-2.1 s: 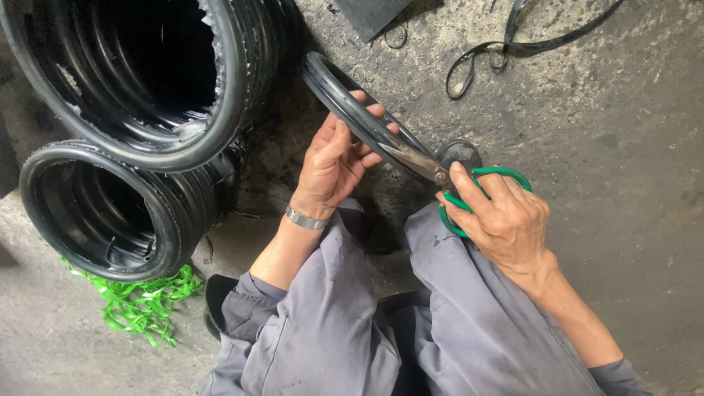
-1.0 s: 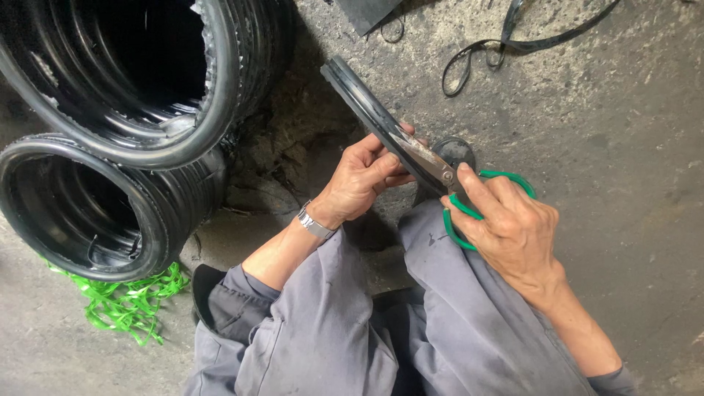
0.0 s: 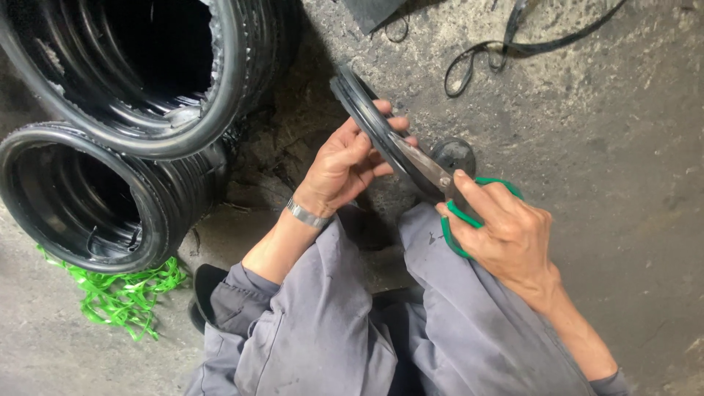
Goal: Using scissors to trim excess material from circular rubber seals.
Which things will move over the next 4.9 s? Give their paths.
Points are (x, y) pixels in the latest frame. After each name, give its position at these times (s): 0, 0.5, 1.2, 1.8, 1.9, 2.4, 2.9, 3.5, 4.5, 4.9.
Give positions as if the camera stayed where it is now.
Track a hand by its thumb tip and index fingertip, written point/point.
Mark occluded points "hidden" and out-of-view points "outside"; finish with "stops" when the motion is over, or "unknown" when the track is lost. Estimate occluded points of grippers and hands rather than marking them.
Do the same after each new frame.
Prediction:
black rubber seal ring: (385, 133) (369, 125) (371, 127) (378, 126) (379, 127) (383, 131) (379, 129) (349, 148) (358, 134) (363, 134)
green-handled scissors: (445, 183) (445, 185) (445, 180) (446, 178) (446, 178) (456, 179) (444, 171) (455, 170) (428, 182) (436, 174)
left hand: (363, 136)/(385, 105) (358, 133)/(375, 104) (369, 140)/(381, 110) (381, 146)/(392, 119) (393, 150)/(402, 125) (385, 151)/(395, 120) (391, 157)/(401, 131) (320, 166)/(343, 137) (346, 150)/(361, 122) (356, 153)/(370, 126)
right hand: (443, 210)/(457, 175) (444, 209)/(459, 175) (448, 207)/(457, 171) (447, 206)/(456, 171) (446, 204)/(456, 170) (448, 204)/(471, 165) (441, 198)/(457, 163) (442, 199)/(465, 164) (433, 205)/(441, 172) (431, 200)/(444, 167)

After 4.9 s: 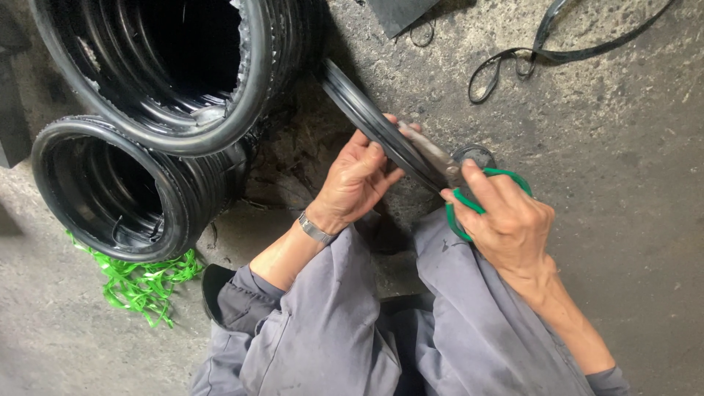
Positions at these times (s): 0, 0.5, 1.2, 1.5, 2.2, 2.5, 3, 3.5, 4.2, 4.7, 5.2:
black rubber seal ring: (382, 128) (383, 125) (383, 133) (386, 124) (394, 125) (395, 125) (386, 130) (374, 128) (387, 129) (392, 137) (396, 115)
green-handled scissors: (453, 172) (448, 176) (459, 189) (458, 181) (458, 182) (455, 180) (451, 182) (448, 183) (445, 176) (458, 180) (464, 179)
left hand: (374, 145)/(389, 119) (392, 153)/(408, 129) (382, 143)/(398, 113) (408, 160)/(421, 128) (426, 179)/(440, 148) (430, 183)/(442, 159) (374, 138)/(395, 109) (373, 145)/(391, 117) (407, 169)/(418, 141) (362, 131)/(386, 102) (425, 171)/(440, 143)
right hand: (446, 199)/(463, 165) (447, 201)/(460, 167) (455, 210)/(470, 178) (454, 205)/(470, 173) (452, 207)/(469, 174) (451, 205)/(465, 173) (448, 206)/(463, 173) (447, 206)/(461, 173) (447, 202)/(456, 167) (449, 202)/(468, 171) (455, 201)/(476, 170)

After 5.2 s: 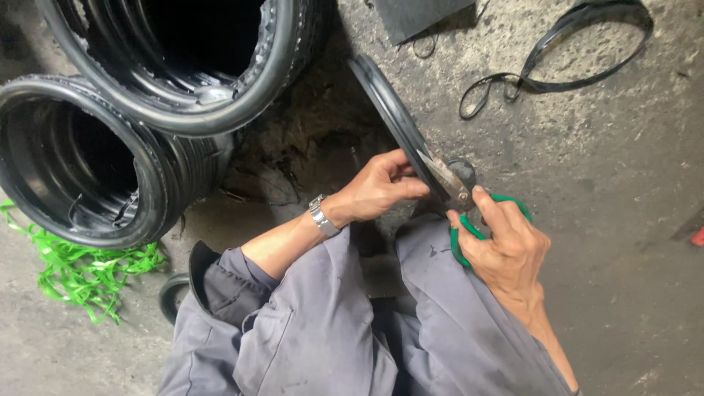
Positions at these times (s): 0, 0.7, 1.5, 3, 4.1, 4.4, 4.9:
black rubber seal ring: (399, 128) (395, 136) (398, 150) (406, 137) (413, 149) (414, 150) (412, 159)
green-handled scissors: (463, 196) (458, 200) (441, 208) (470, 196) (470, 193) (469, 174) (456, 210)
left hand: (423, 185)/(438, 159) (415, 184)/(432, 159) (365, 150)/(365, 136) (409, 155)/(425, 132) (435, 190)/(450, 168) (435, 197)/(451, 175) (365, 100)/(408, 98)
right hand: (452, 216)/(476, 188) (446, 220)/(463, 202) (440, 223)/(455, 196) (464, 218)/(482, 191) (462, 217)/(484, 185) (458, 210)/(484, 173) (439, 238)/(459, 198)

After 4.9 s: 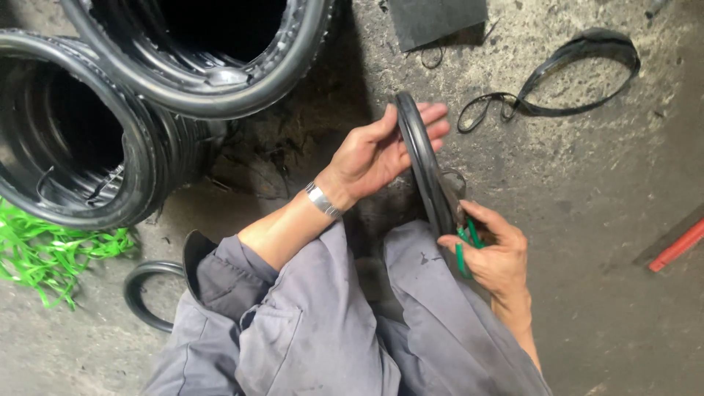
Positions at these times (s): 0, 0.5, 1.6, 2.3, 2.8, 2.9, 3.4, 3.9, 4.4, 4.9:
black rubber seal ring: (424, 163) (418, 134) (421, 138) (422, 132) (422, 138) (422, 138) (425, 147) (419, 156) (438, 155) (417, 126)
green-handled scissors: (461, 217) (470, 199) (499, 192) (471, 192) (480, 193) (481, 190) (484, 181) (453, 205) (539, 151) (465, 208)
left hand: (385, 100)/(425, 103) (422, 154)/(445, 134) (426, 162)/(442, 143) (403, 141)/(420, 119) (429, 163)/(444, 143) (433, 171)/(447, 155) (435, 178)/(448, 164) (371, 162)/(376, 158) (427, 195)/(432, 206) (401, 133)/(419, 128)
right hand: (443, 244)/(465, 205) (462, 221)/(487, 190) (482, 214)/(513, 185) (472, 222)/(488, 186) (475, 221)/(499, 187) (475, 220)/(499, 186) (478, 206)/(502, 175) (454, 222)/(472, 192) (500, 172)/(547, 150) (455, 233)/(482, 201)

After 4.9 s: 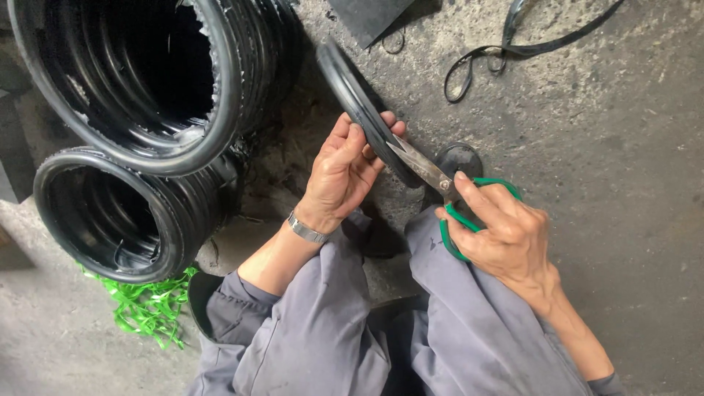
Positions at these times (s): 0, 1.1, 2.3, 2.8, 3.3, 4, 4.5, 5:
black rubber seal ring: (368, 114) (370, 117) (384, 126) (383, 128) (395, 137) (393, 131) (370, 115) (370, 116)
green-handled scissors: (445, 185) (449, 184) (453, 186) (452, 188) (452, 186) (472, 181) (447, 182) (444, 182)
left hand: (354, 127)/(373, 115) (363, 131)/(379, 113) (387, 145)/(391, 116) (382, 143)/(400, 127) (406, 168)/(419, 156) (371, 137)/(388, 113) (357, 125)/(372, 104) (367, 129)/(380, 110)
right hand: (444, 213)/(458, 174) (447, 212)/(460, 177) (447, 211)/(468, 175) (446, 217)/(463, 182) (446, 216)/(464, 180) (457, 208)/(482, 171) (442, 209)/(457, 177) (439, 209)/(456, 174)

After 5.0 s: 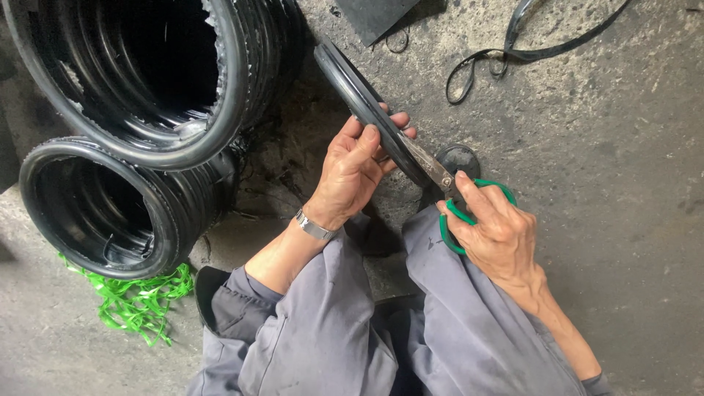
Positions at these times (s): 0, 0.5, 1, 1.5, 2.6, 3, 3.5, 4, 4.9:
black rubber seal ring: (374, 114) (382, 119) (389, 127) (398, 144) (382, 122) (383, 125) (388, 131) (397, 148) (370, 127)
left hand: (370, 128)/(384, 109) (385, 143)/(397, 120) (408, 164)/(418, 148) (415, 180)/(427, 146) (388, 136)/(404, 120) (395, 148)/(409, 130) (410, 166)/(421, 156) (409, 169)/(429, 156) (356, 126)/(376, 112)
right hand: (441, 208)/(459, 174) (442, 208)/(459, 172) (442, 207)/(459, 172) (439, 211)/(455, 176) (446, 216)/(462, 184) (443, 216)/(457, 185) (443, 215)/(457, 183) (437, 211)/(447, 183) (438, 219)/(449, 186)

